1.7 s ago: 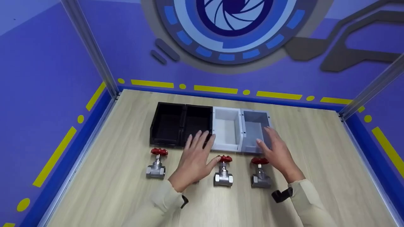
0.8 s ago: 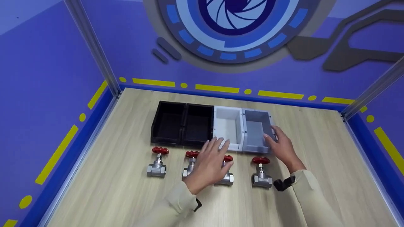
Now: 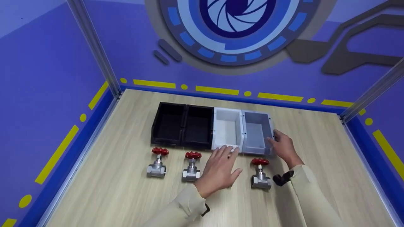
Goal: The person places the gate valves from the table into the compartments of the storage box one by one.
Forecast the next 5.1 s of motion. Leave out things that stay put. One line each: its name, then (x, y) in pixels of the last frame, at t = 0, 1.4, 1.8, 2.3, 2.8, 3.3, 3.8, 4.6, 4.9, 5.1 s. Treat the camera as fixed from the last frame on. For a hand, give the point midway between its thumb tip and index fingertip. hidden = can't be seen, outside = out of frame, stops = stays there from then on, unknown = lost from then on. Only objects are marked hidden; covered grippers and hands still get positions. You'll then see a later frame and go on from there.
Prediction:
left hand: (241, 160) (256, 170) (259, 172) (261, 175) (261, 174) stops
right hand: (273, 135) (274, 143) stops

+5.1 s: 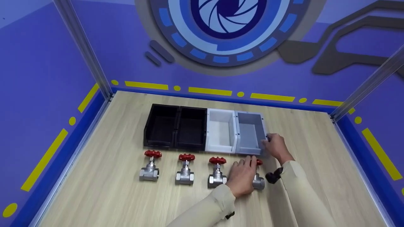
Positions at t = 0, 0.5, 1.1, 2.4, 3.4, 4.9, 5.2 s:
metal gate valve with red handwheel: (258, 176) (257, 176) (257, 176) (255, 166) (256, 153) (254, 142) (255, 141)
left hand: (255, 172) (255, 173) (255, 174) (254, 165) (255, 154) (253, 143) (254, 142)

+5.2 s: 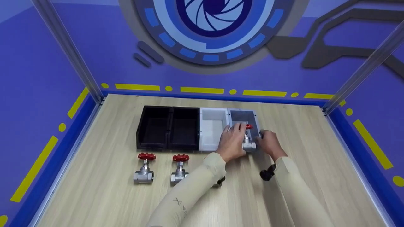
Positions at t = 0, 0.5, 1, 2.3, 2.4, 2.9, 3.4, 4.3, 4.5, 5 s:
left hand: (247, 139) (248, 137) (249, 136) (246, 134) (246, 134) (246, 133) stops

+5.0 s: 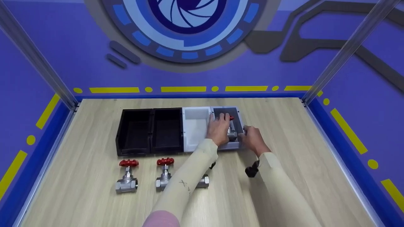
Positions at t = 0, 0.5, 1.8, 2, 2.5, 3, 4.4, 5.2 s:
right hand: (242, 136) (243, 136) (242, 135) (242, 135) (242, 136) (243, 136) (246, 128) (239, 120)

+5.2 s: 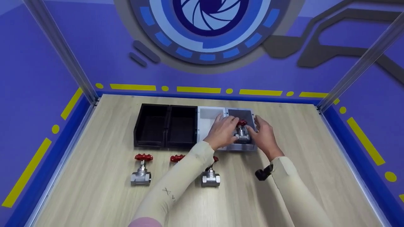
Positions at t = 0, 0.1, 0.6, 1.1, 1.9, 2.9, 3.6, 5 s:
left hand: (240, 130) (240, 130) (234, 131) (230, 133) (225, 137) (221, 144) (221, 151) (215, 172)
right hand: (253, 123) (252, 123) (244, 126) (236, 130) (229, 133) (230, 132) (230, 133) (227, 135)

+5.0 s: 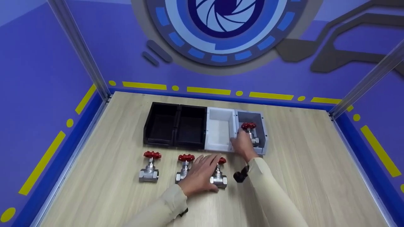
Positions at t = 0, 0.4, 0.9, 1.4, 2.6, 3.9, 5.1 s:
metal gate valve with red handwheel: (218, 174) (218, 174) (219, 174) (220, 174) (219, 166) (219, 156) (219, 149)
left hand: (222, 174) (221, 173) (221, 173) (222, 173) (221, 166) (222, 155) (222, 149)

